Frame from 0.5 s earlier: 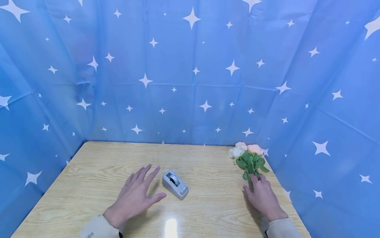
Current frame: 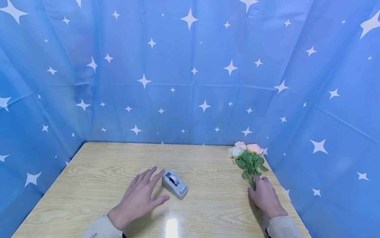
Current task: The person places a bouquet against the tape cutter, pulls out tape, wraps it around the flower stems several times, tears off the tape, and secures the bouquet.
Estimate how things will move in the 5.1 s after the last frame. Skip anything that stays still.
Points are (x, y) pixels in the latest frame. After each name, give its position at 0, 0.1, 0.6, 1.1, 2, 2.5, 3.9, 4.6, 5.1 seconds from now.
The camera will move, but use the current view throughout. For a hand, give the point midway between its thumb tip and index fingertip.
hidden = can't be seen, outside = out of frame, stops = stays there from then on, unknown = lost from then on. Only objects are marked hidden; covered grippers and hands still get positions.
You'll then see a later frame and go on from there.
bouquet of pink and white roses: (249, 163) (249, 163) (248, 164) (246, 163) (230, 163) (219, 165) (212, 173) stops
left hand: (171, 183) (172, 184) (175, 185) (177, 186) (179, 187) (185, 192) (187, 194) (180, 184) (180, 182)
right hand: (257, 182) (258, 183) (257, 191) (253, 191) (236, 193) (226, 197) (210, 203) (208, 190) (194, 187)

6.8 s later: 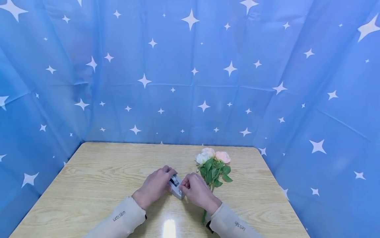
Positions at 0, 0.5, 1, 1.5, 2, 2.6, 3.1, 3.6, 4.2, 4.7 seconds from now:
strip of clear tape: hidden hidden (181, 184) (191, 187) (198, 191) (198, 192) (197, 193) (195, 190) stops
right hand: (186, 188) (186, 187) (189, 188) (205, 192) (219, 198) (218, 200) (218, 201) (211, 205) (210, 204) (210, 201)

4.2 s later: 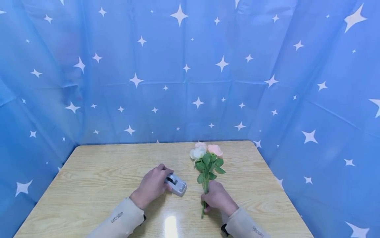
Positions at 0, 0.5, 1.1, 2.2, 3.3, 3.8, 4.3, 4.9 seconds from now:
bouquet of pink and white roses: (207, 167) (210, 165) (211, 163) (209, 161) (213, 162) (212, 163) stops
left hand: (176, 180) (176, 180) (180, 181) (203, 208) (201, 205) stops
right hand: (208, 200) (208, 197) (204, 194) (198, 194) (201, 190) stops

